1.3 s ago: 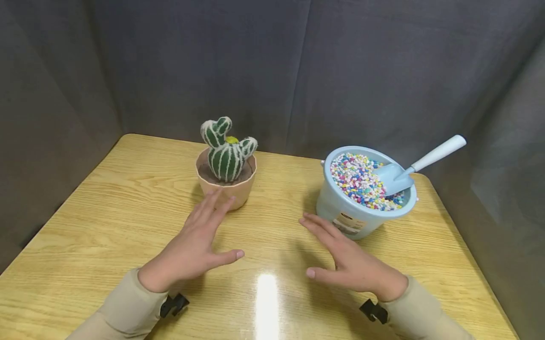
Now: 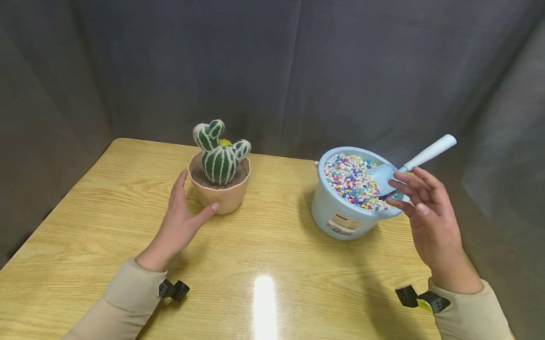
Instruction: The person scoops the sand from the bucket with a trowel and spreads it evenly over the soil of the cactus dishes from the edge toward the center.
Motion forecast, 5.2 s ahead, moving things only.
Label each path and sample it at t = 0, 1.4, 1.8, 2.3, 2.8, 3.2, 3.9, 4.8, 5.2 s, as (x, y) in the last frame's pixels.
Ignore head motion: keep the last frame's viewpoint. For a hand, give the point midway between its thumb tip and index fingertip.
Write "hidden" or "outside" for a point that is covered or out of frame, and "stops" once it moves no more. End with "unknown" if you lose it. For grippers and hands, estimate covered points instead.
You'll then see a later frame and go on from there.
light blue trowel: (406, 168) (406, 168) (406, 168) (410, 168) (416, 173) (421, 177) (420, 178) (406, 185) (403, 187)
left hand: (206, 185) (208, 179) (211, 178) stops
right hand: (405, 184) (424, 163) (423, 153) (432, 149) unknown

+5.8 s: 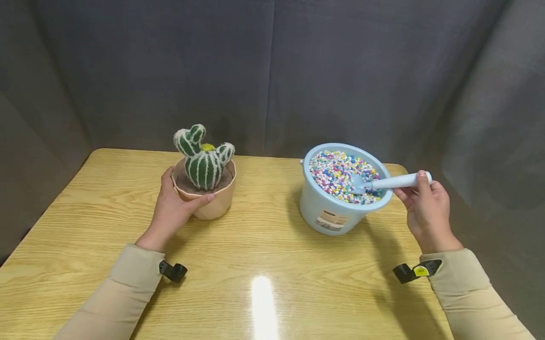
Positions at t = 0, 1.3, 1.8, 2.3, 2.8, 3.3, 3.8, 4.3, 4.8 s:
light blue trowel: (382, 183) (394, 173) (399, 169) (395, 166) (382, 163) (369, 159) (343, 159) (324, 155) (308, 156)
right hand: (411, 173) (429, 160) stops

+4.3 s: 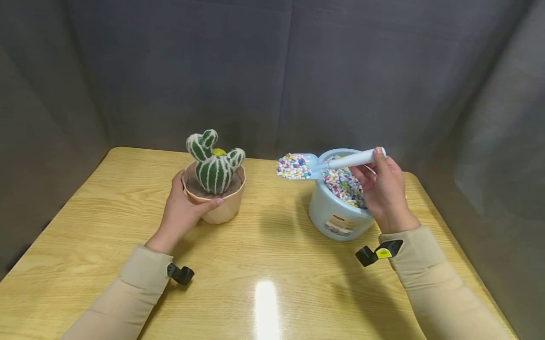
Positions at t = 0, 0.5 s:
light blue trowel: (334, 164) (318, 164)
right hand: (366, 151) (352, 149)

